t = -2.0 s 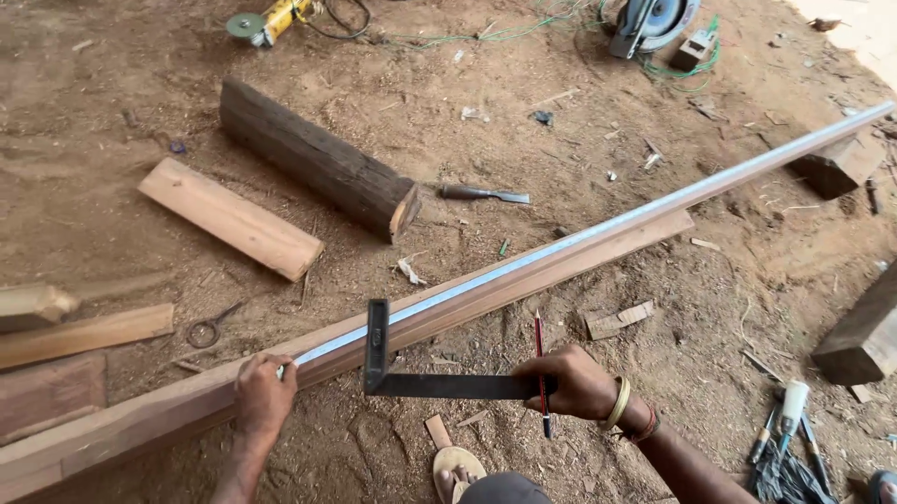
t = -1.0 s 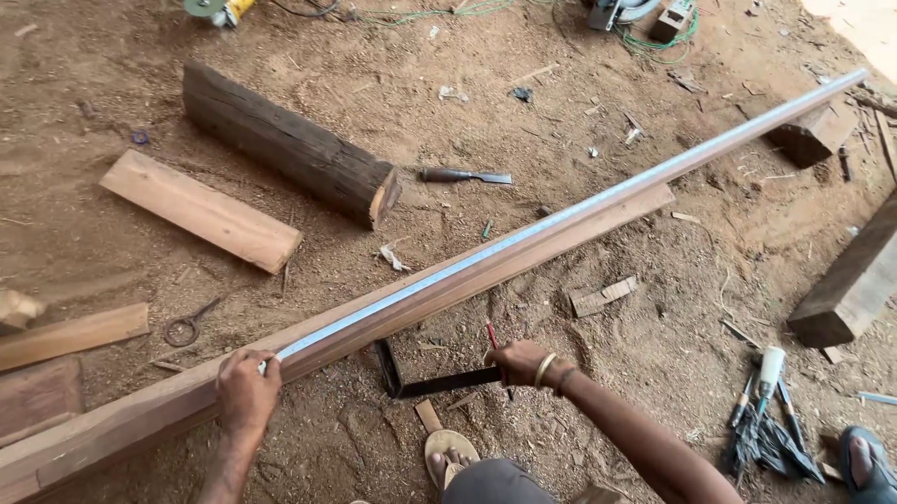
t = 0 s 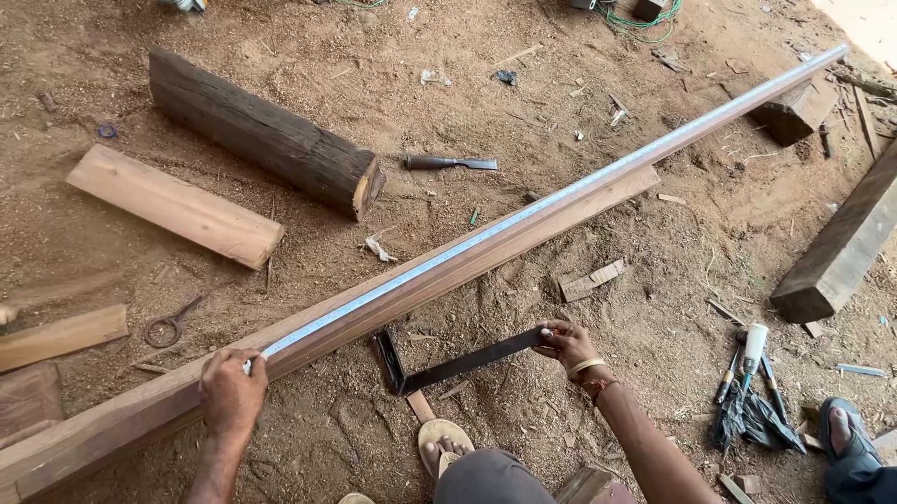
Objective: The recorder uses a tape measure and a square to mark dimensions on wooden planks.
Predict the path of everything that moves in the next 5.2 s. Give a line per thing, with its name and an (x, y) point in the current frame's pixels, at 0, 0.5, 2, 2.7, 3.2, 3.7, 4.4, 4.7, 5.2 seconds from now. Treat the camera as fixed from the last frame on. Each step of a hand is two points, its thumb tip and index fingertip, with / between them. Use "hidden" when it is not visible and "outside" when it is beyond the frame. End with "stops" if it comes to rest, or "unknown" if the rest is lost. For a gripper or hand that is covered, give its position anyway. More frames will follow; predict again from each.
tape measure: (251, 364) (249, 364) (253, 364) (267, 359) (270, 360) (211, 394) (30, 486) (27, 486) (38, 479)
black metal try square: (448, 368) (423, 389) (339, 433) (434, 384) stops
red pencil: (555, 333) (596, 344) (583, 364) (542, 316) (413, 301) (423, 296) (425, 297) stops
left hand: (261, 360)/(255, 358) (259, 360)/(253, 357) (265, 359)/(256, 355) (269, 360)/(265, 359) (268, 361)/(268, 361) (213, 393)/(206, 394) (55, 475)/(44, 472) (47, 477)/(38, 470) (57, 472)/(47, 463)
right hand: (545, 332)/(541, 325) (576, 337)/(570, 331) (562, 355)/(549, 341) (516, 332)/(509, 321) (419, 305)/(393, 300) (427, 299)/(401, 292) stops

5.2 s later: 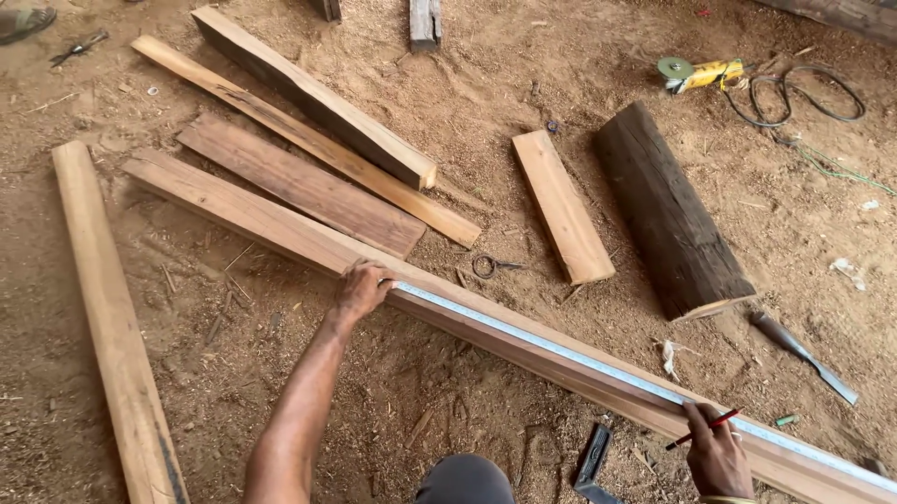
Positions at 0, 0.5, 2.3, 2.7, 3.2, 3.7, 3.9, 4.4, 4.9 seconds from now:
tape measure: (390, 284) (393, 285) (607, 359) (607, 353) (541, 328) (421, 267) (416, 267) (428, 269) (431, 268)
red pencil: (705, 427) (711, 428) (732, 422) (691, 394) (692, 386) (587, 299) (481, 302) (475, 291) (471, 289)
right hand: (701, 435)/(685, 404) (697, 427)/(689, 407) (717, 431)/(708, 410) (681, 401)/(680, 399) (688, 386)/(685, 369) (564, 283)/(546, 289) (473, 304)/(463, 305) (452, 281)/(445, 280) (451, 276)/(449, 273)

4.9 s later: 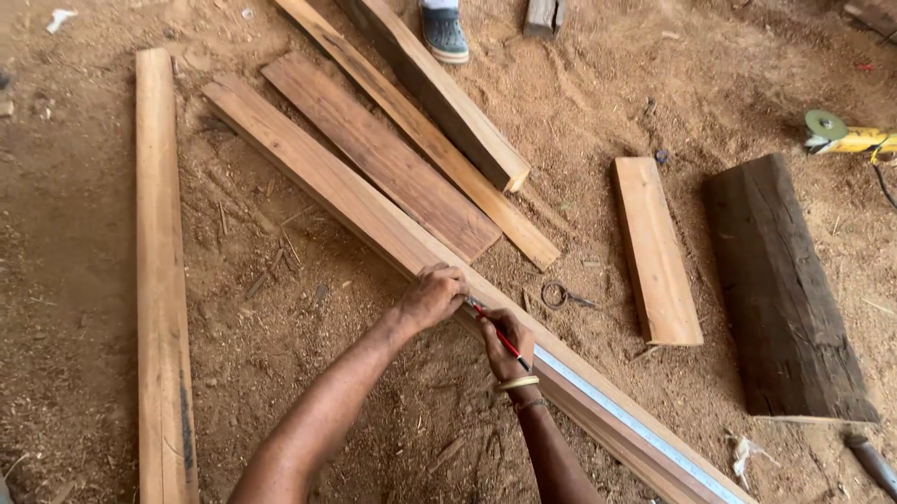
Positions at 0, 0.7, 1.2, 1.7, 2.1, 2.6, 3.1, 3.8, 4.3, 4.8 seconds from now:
tape measure: (467, 300) (465, 299) (464, 298) (464, 300) (464, 299) (464, 298) (462, 298) (475, 311) (432, 343) (431, 363)
red pencil: (505, 340) (500, 339) (500, 339) (501, 339) (501, 338) (504, 337) (617, 421) (649, 437) (560, 445) (566, 467)
left hand: (464, 299)/(464, 296) (462, 303)/(464, 298) (463, 302)/(464, 297) (463, 303)/(463, 297) (463, 302)/(464, 298) (463, 302)/(464, 297) (459, 293)/(459, 292) (470, 309)/(470, 309) (428, 330)/(422, 341) (422, 359)/(424, 362)
right hand: (487, 320)/(486, 315) (481, 321)/(481, 316) (480, 321)/(479, 316) (481, 321)/(480, 316) (482, 320)/(480, 317) (481, 319)/(481, 317) (600, 394)/(600, 377) (643, 418)/(639, 413) (539, 469)/(542, 446) (541, 460)/(540, 457)

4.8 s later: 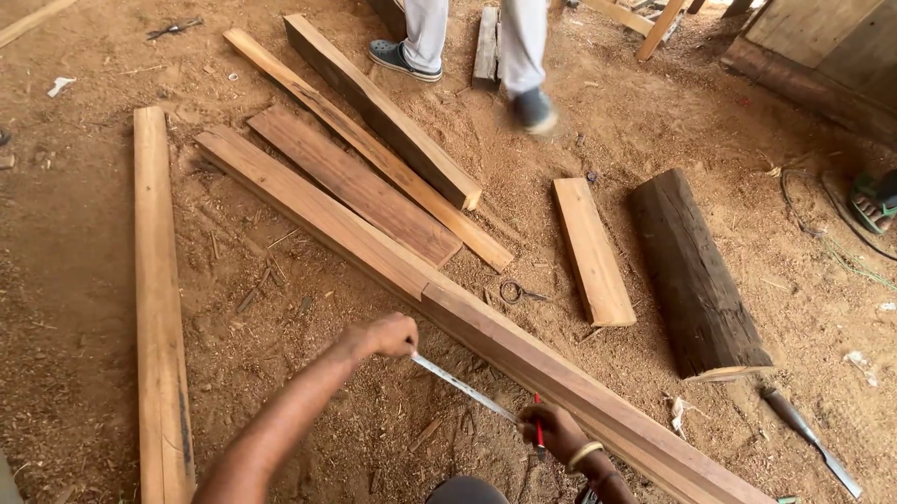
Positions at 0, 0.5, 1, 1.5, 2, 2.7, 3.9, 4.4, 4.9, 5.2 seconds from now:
tape measure: (413, 353) (413, 297) (425, 274) (425, 274) (425, 276) stops
red pencil: (540, 431) (521, 380) (501, 339) (499, 334) (500, 329) (518, 342) (506, 342) (470, 332) stops
left hand: (406, 350)/(407, 354) (407, 302)/(413, 299) (424, 282)/(428, 281) stops
right hand: (517, 427)/(517, 427) (501, 373)/(496, 366) (491, 315)/(490, 315) (484, 315)/(488, 315) (486, 316)/(489, 316) (498, 330)/(499, 331) (484, 323)/(482, 318) (458, 321)/(457, 312) stops

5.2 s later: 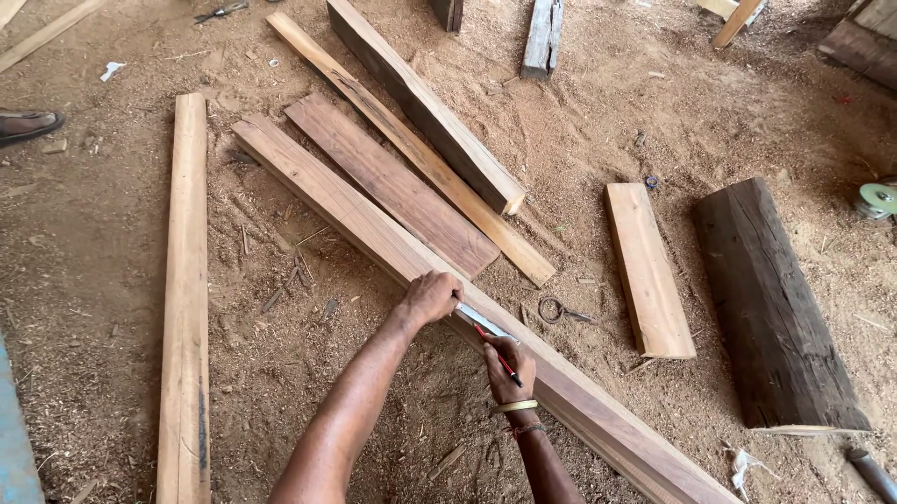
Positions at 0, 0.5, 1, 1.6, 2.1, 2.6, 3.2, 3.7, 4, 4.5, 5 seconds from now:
tape measure: (458, 302) (449, 306) (409, 455) (413, 485) stops
black metal try square: outside outside outside (611, 450) (490, 417) (489, 410) (486, 408) (491, 401) (496, 401) (494, 407) (491, 406)
red pencil: (500, 357) (496, 402) (574, 416) (706, 438) (588, 371) (582, 372) (581, 372) (588, 357) (568, 326) (547, 302) (563, 313)
left hand: (455, 303)/(459, 302) (449, 308)/(453, 303) (426, 453)/(416, 433) (567, 478)/(546, 424) (516, 389)/(518, 393) (517, 372)/(522, 382) stops
right hand: (488, 344)/(487, 337) (496, 411)/(488, 398) outside (656, 424)/(644, 415) (564, 367)/(566, 357) (559, 364)/(560, 356) (558, 366)/(560, 358) (585, 347)/(579, 344) (556, 328)/(554, 328) (539, 306)/(549, 318) (560, 313)/(561, 322)

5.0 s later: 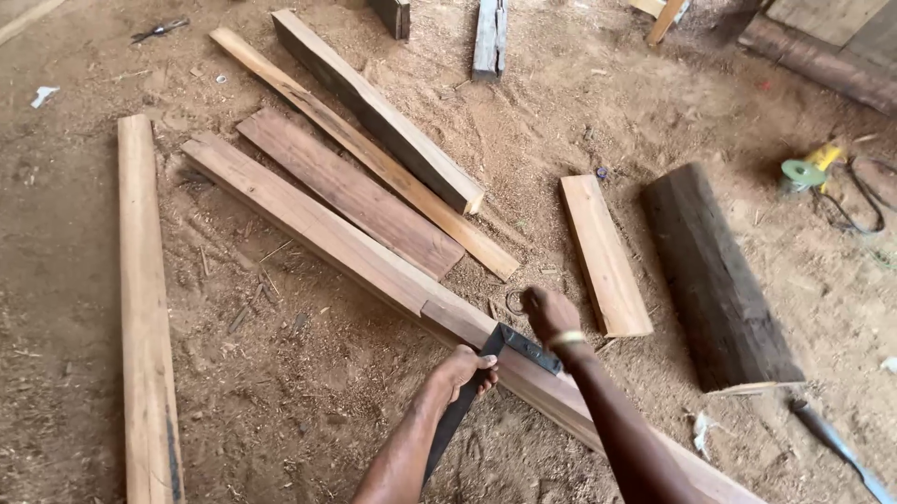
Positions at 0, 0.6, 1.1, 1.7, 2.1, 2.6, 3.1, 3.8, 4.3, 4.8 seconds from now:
black metal try square: (467, 392) (433, 363) (431, 361) (433, 361) (431, 363) (431, 365) (431, 360) (422, 356) stops
red pencil: (530, 297) (519, 327) (516, 326) (488, 283) (452, 298) (463, 288) (510, 327) (509, 321) (506, 319) (461, 282)
left hand: (492, 358)/(496, 368) (456, 332)/(459, 339) (455, 328)/(457, 337) (457, 329)/(459, 338) (455, 330)/(459, 338) (455, 332)/(458, 340) (456, 330)/(458, 337) (446, 324)/(448, 334) stops
right hand: (526, 298)/(529, 305) (495, 321)/(499, 316) (493, 320)/(500, 313) (480, 282)/(479, 287) (449, 283)/(457, 288) (454, 284)/(463, 294) (498, 319)/(500, 313) (487, 320)/(494, 313) (487, 318)/(494, 313) (456, 282)/(457, 284)

